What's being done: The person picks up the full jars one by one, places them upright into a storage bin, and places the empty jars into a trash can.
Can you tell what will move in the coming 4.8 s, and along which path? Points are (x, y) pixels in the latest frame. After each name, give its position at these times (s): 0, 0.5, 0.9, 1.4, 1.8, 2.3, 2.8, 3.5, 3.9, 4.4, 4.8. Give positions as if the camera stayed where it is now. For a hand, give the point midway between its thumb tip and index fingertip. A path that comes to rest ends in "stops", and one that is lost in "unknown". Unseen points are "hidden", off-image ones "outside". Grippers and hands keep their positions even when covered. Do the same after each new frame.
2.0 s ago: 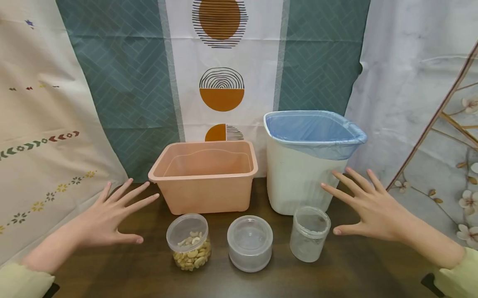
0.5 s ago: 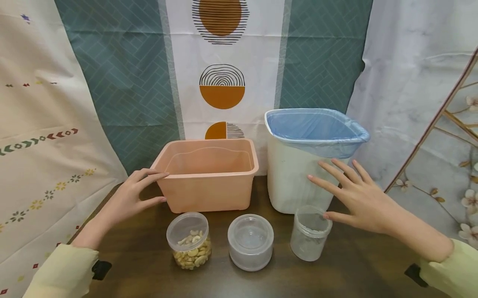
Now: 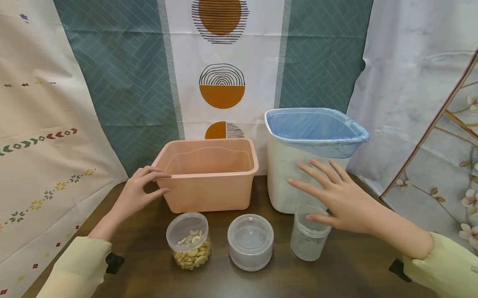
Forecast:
clear lidded jar of cashews: (190, 241) (190, 241) (190, 241) (190, 241) (190, 241) (190, 241) (190, 241) (190, 241) (189, 239) (182, 212) (185, 191)
right hand: (297, 200) (274, 207) (259, 210) (233, 213) (207, 224) (183, 227) (174, 234) (178, 240) (180, 237) (174, 206) (176, 185)

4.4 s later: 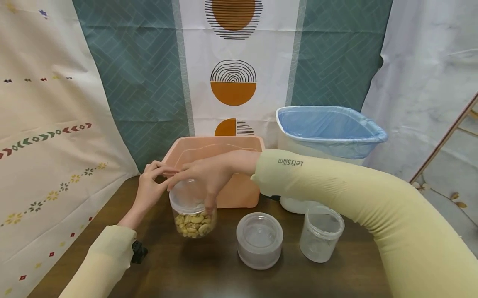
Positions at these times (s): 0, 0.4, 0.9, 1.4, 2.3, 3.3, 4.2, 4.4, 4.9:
clear lidded jar of cashews: (193, 209) (196, 188) (201, 167) (206, 139) (220, 151) (224, 158) (225, 159) (236, 166) (236, 166)
right hand: (185, 202) (188, 182) (194, 160) (200, 132) (216, 144) (219, 155) (220, 155) (219, 151) (219, 149)

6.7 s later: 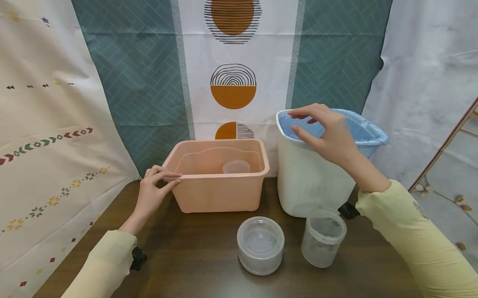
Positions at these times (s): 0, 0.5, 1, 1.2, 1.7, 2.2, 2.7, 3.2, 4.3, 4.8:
left hand: (177, 178) (177, 178) (177, 179) (177, 178) (177, 178) (177, 178) (176, 178) (177, 178) (177, 180) (186, 173)
right hand: (290, 122) (333, 132) (353, 139) stops

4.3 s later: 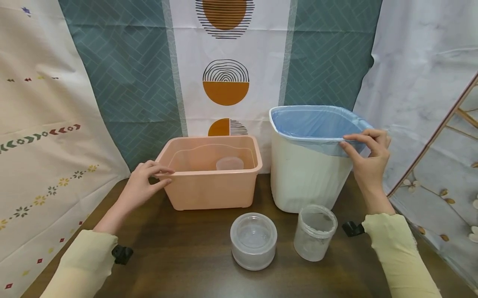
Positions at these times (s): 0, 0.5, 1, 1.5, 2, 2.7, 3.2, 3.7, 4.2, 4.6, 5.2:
wide empty clear jar: (253, 242) (253, 242) (253, 242) (253, 242) (253, 242) (253, 241) (248, 227) (247, 208) (246, 177) (243, 150) (252, 122)
left hand: (170, 178) (178, 171) (222, 183) (244, 211) (259, 235) (257, 241) (253, 224) (253, 205) (253, 173) (250, 146) (259, 116)

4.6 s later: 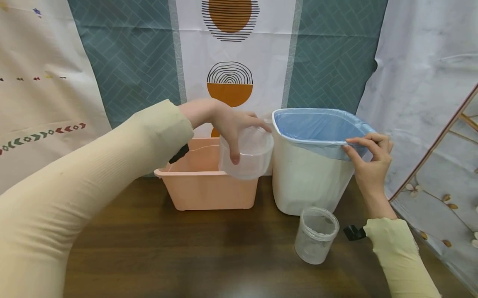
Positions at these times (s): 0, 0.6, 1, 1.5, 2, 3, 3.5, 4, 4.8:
wide empty clear jar: (246, 151) (256, 123) (271, 110) (294, 107) (305, 109) (304, 125) (304, 125) hidden hidden
left hand: (254, 147) (263, 118) (278, 103) (300, 103) (311, 105) (309, 121) (309, 121) (305, 118) (310, 156)

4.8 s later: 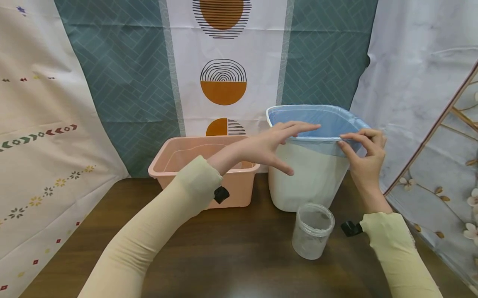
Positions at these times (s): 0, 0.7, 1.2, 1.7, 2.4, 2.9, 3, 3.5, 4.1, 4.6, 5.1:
tall empty cloudy jar: (313, 231) (313, 231) (313, 231) (313, 231) (313, 231) (312, 231) (312, 231) (312, 233) (305, 235) (289, 231) (280, 220)
left hand: (305, 152) (307, 185) (308, 204) (309, 214) (313, 220) (313, 221) (313, 221) (314, 222) (308, 224) (295, 221) (284, 209)

